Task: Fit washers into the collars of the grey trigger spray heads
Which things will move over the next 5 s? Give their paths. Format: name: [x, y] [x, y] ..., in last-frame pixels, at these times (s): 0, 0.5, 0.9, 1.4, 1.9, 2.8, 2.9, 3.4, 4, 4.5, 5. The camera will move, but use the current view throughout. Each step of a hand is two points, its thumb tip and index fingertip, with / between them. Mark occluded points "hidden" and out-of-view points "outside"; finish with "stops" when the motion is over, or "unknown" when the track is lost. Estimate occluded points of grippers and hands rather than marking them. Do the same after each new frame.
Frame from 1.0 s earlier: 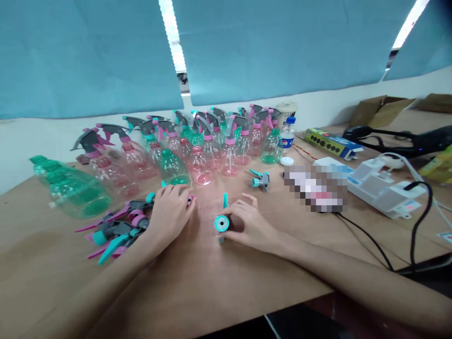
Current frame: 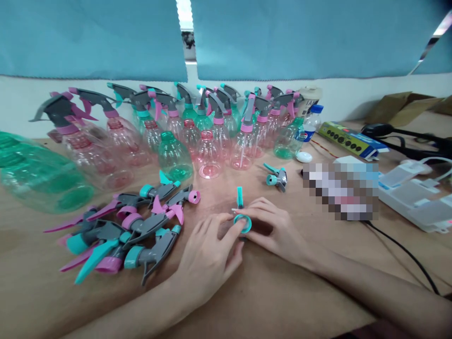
grey spray head with teal collar: [242, 220] [240, 222] [240, 221] [238, 222] [240, 222] [246, 206] [244, 207] [242, 212] [239, 226] [238, 232] [241, 228]
white washer: [243, 224] [241, 225] [240, 224] [237, 226] [236, 224] [235, 221] [233, 220] [228, 214] [237, 230] [237, 237] [243, 232]
left hand: [234, 240]/[245, 222] [237, 236]/[240, 223] [237, 234]/[241, 222] [236, 232]/[241, 224] [236, 231]/[241, 231] [225, 221]/[229, 227] [228, 220]/[231, 224] [223, 218]/[230, 218] [237, 230]/[239, 231] [234, 231]/[237, 232] [244, 260]/[248, 244]
right hand: [242, 231]/[232, 213] [241, 230]/[232, 215] [242, 230]/[233, 216] [240, 232]/[234, 224] [240, 233]/[235, 225] [244, 219]/[241, 205] [243, 220]/[239, 207] [241, 225]/[237, 211] [237, 241]/[232, 227] [236, 244]/[232, 230] [241, 240]/[235, 226]

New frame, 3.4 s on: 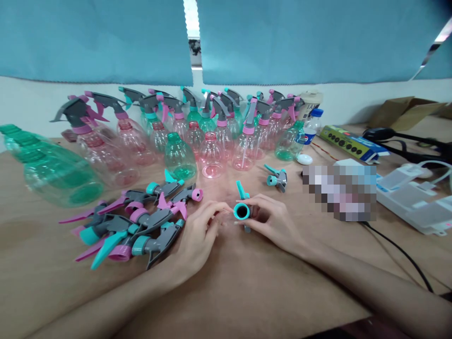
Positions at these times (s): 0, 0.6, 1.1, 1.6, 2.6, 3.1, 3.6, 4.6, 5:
grey spray head with teal collar: [243, 209] [239, 222] [238, 227] [242, 224] [242, 227] [242, 228] [242, 226] [240, 232] [242, 228]
white washer: [230, 211] [237, 225] [237, 231] [243, 227] [244, 229] [243, 231] [243, 228] hidden hidden
left hand: [224, 214]/[231, 215] [238, 225]/[240, 226] [234, 225]/[238, 227] [243, 253]/[247, 238] [243, 246]/[246, 238] [242, 250]/[247, 241] [240, 243]/[242, 232] [241, 247]/[246, 241] [238, 243]/[243, 242]
right hand: [241, 222]/[237, 208] [237, 235]/[233, 223] [236, 239]/[232, 226] [241, 235]/[236, 222] [242, 237]/[236, 224] [243, 239]/[235, 225] [243, 237]/[236, 225] [240, 243]/[236, 232] [241, 240]/[233, 225]

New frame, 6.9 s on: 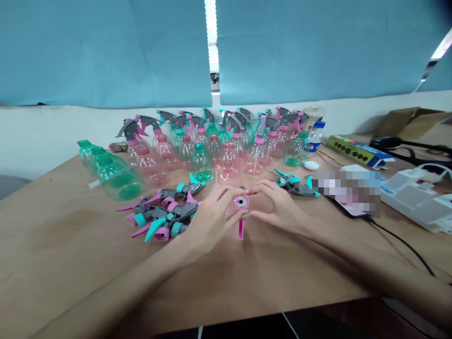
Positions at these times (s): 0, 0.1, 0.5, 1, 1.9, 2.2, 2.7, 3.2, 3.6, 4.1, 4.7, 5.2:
grey spray head with pink collar: [242, 208] [240, 212] [245, 226] [236, 225] [240, 241] [238, 217] [239, 224] [241, 220] [243, 216] [245, 219] [244, 216] [252, 204]
white washer: [241, 202] [240, 206] [239, 216] [229, 217] hidden hidden [240, 224] [241, 222] [243, 217] [245, 220] [240, 219] [236, 218]
left hand: [246, 209]/[246, 195] [246, 215]/[243, 201] [242, 225]/[237, 214] [237, 215]/[235, 214] [235, 217]/[230, 224] [237, 216]/[233, 224] [236, 211]/[231, 234] [239, 220]/[239, 220] [238, 221]/[243, 217] [239, 222]/[246, 218] [240, 222]/[240, 222] [233, 217]/[233, 219]
right hand: [248, 214]/[248, 197] [246, 217]/[246, 199] [246, 225]/[240, 212] [249, 232]/[239, 208] [238, 264]/[233, 225] [253, 211]/[259, 199] [245, 233]/[235, 220] [240, 235]/[237, 215] [243, 223]/[241, 214] [244, 226]/[243, 216] [242, 225]/[242, 218] [251, 207]/[252, 202]

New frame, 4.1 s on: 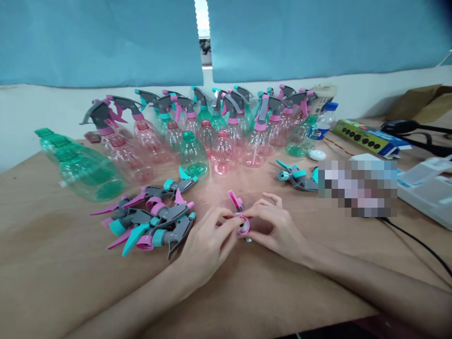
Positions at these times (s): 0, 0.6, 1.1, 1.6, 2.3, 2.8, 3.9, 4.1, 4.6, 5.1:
grey spray head with pink collar: [242, 221] [242, 218] [251, 202] [247, 210] [245, 214] [243, 219] [245, 221] stops
white washer: [243, 226] [237, 223] [232, 222] [227, 216] [231, 209] [241, 225] stops
left hand: [235, 229]/[245, 223] [237, 227]/[237, 228] [229, 222]/[229, 223] [225, 215]/[229, 222] [221, 214]/[235, 212] [232, 223]/[241, 223] [244, 245]/[245, 234] [239, 239]/[241, 231] [241, 244]/[247, 238] [241, 243]/[249, 232]
right hand: [241, 232]/[240, 221] [239, 232]/[240, 223] [250, 209]/[251, 202] [245, 221]/[247, 210] [243, 225]/[246, 215] [242, 230]/[242, 220] [242, 236]/[241, 222] stops

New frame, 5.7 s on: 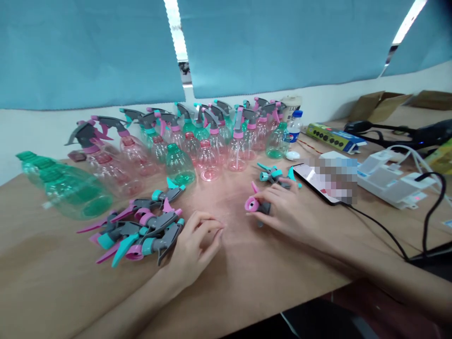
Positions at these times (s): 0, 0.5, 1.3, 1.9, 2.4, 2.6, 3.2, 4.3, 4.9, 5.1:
grey spray head with pink collar: [257, 204] [279, 191] [287, 200] stops
grey spray head with teal collar: [164, 243] [164, 243] [164, 243] [164, 243] [164, 243] [164, 243] hidden [180, 254] [216, 226] [218, 226]
left hand: [217, 231]/[225, 231] [220, 232]/[225, 232] [231, 248]/[235, 246] [228, 251]/[228, 248] [229, 247]/[222, 248] [237, 261]/[227, 252] [198, 239]/[196, 236] [169, 266]/[180, 255] [213, 232]/[218, 226] [214, 234]/[218, 226]
right hand: [254, 211]/[254, 206] [269, 188]/[271, 177] [207, 214]/[186, 227] [216, 190]/[187, 217] [216, 198]/[190, 211] [211, 205]/[185, 213] [209, 257]/[196, 242] [220, 236]/[224, 229] [217, 244]/[215, 225] [218, 243]/[215, 227]

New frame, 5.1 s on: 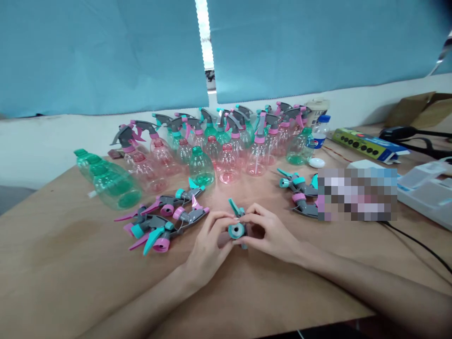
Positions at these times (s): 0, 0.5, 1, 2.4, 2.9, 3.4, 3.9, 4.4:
left hand: [234, 235]/[239, 227] [231, 237]/[241, 228] [237, 251]/[246, 235] [232, 233]/[239, 229] [238, 241]/[248, 240] [233, 235]/[241, 234] [240, 240]/[244, 238] [241, 240]/[242, 239]

